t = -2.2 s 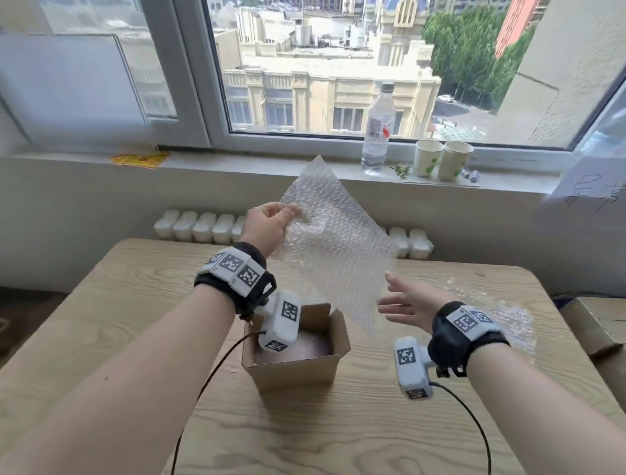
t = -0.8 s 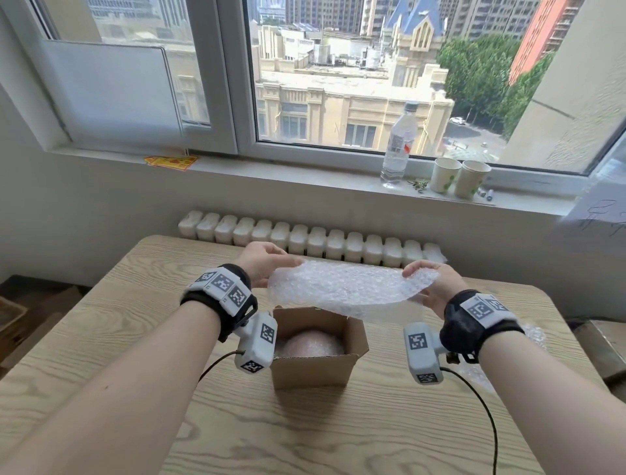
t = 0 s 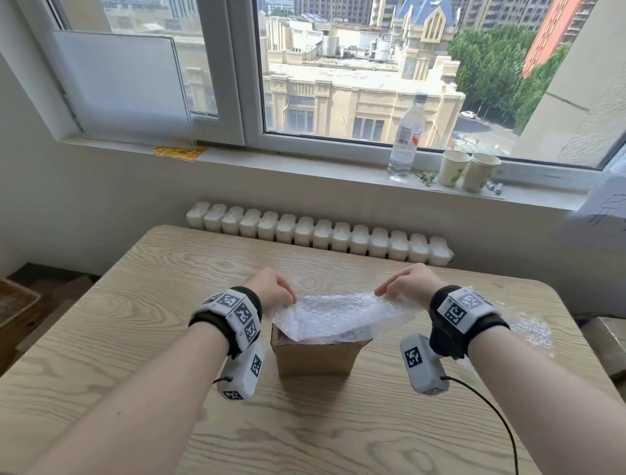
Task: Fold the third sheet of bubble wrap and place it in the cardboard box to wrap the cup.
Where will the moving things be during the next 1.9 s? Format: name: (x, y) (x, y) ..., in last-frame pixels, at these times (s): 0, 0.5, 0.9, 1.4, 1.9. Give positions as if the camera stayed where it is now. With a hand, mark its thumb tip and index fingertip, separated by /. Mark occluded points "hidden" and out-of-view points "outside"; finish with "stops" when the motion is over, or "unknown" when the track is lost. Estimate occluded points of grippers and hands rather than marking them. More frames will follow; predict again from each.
bubble wrap sheet: (337, 315) (322, 326) (324, 326) (317, 320) (315, 328)
left hand: (290, 299)/(297, 303) (281, 304)/(298, 301) (312, 330)/(300, 313) (308, 323)/(302, 322) (312, 320)/(305, 322)
right hand: (390, 294)/(376, 292) (360, 302)/(357, 309) (342, 300)/(340, 306) (326, 325)/(332, 330) (319, 324)/(322, 324)

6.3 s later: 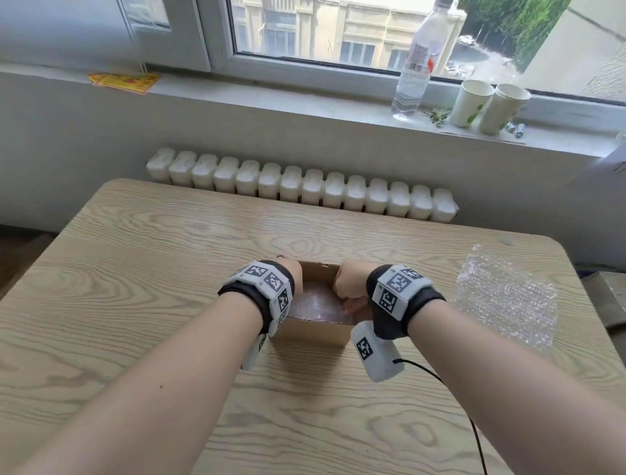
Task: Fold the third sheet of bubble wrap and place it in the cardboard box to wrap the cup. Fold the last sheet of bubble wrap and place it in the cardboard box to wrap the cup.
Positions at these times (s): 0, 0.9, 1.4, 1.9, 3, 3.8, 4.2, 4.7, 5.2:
bubble wrap sheet: (506, 299) (506, 299) (506, 299) (484, 301) (505, 198) (421, 220) (397, 233) (346, 267) (323, 299)
left hand: (293, 285)/(287, 280) (487, 267)/(493, 255) (473, 308)/(454, 283) (464, 312)/(464, 314) (448, 193)/(406, 198) (368, 235)/(374, 197) (342, 211)/(339, 209) (304, 251)/(295, 230) (273, 275)/(286, 278)
right hand: (339, 286)/(340, 299) (553, 325)/(543, 326) (519, 347)/(513, 332) (491, 365)/(488, 328) (556, 243)/(554, 228) (493, 253)/(484, 228) (466, 232)/(468, 233) (411, 261)/(422, 241) (391, 285)/(376, 286)

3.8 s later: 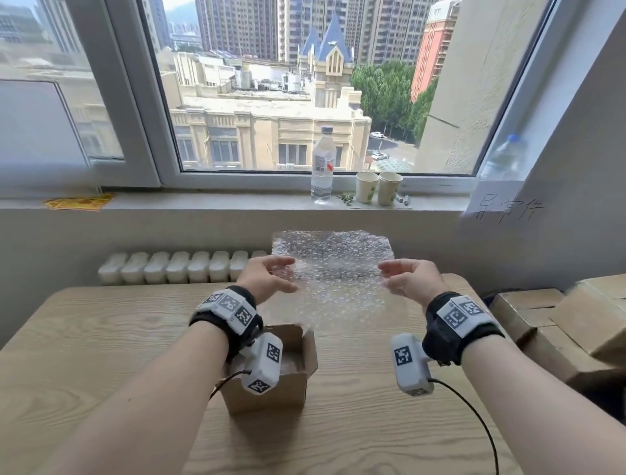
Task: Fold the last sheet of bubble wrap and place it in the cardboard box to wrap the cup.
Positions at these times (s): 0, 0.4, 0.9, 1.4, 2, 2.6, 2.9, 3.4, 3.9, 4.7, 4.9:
bubble wrap sheet: (335, 274) (319, 287) (285, 323) (268, 354) (269, 361) (257, 367) (255, 363) (262, 366) (262, 359) stops
left hand: (296, 292)/(297, 263) (273, 277)/(270, 276) (248, 315)/(239, 300) (224, 343)/(235, 342) (242, 366)/(245, 359) (235, 377)/(230, 374) (231, 365)/(232, 352) (237, 368)/(240, 358) (252, 378)/(238, 367) (250, 368)/(243, 370) (240, 337)/(237, 343)
right hand: (386, 288)/(376, 272) (365, 276)/(367, 277) (335, 307)/(339, 289) (326, 331)/(311, 333) (296, 337)/(281, 347) (294, 361)/(290, 365) (292, 352)/(291, 360) (280, 378)/(291, 376) (279, 380)/(293, 369) (292, 354)/(292, 365) (295, 342)/(299, 354)

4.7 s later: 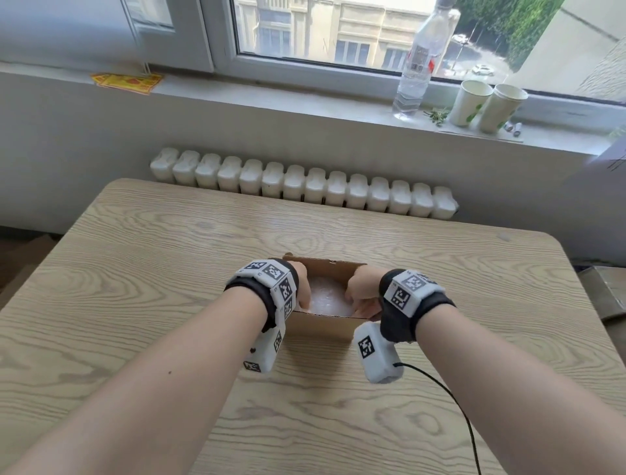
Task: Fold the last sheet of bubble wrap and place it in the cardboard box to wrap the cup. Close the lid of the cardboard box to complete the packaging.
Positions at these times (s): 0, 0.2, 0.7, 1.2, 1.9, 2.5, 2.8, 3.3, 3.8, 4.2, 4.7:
left hand: (306, 300)/(297, 300) (299, 267)/(293, 270) (324, 270)/(317, 277) (308, 273)/(309, 282) (276, 261)/(277, 265) (285, 263)/(287, 268) (285, 265)/(288, 270) (306, 274)/(301, 280) (285, 294)/(282, 269) (302, 277)/(292, 281) (302, 289)/(274, 278)
right hand: (353, 295)/(349, 304) (357, 282)/(358, 295) (323, 279)/(324, 277) (345, 274)/(350, 293) (385, 273)/(379, 277) (368, 288)/(361, 291) (362, 295)/(348, 294) (339, 330)/(339, 299) (350, 305)/(369, 265) (354, 307)/(343, 285) (348, 305)/(343, 295)

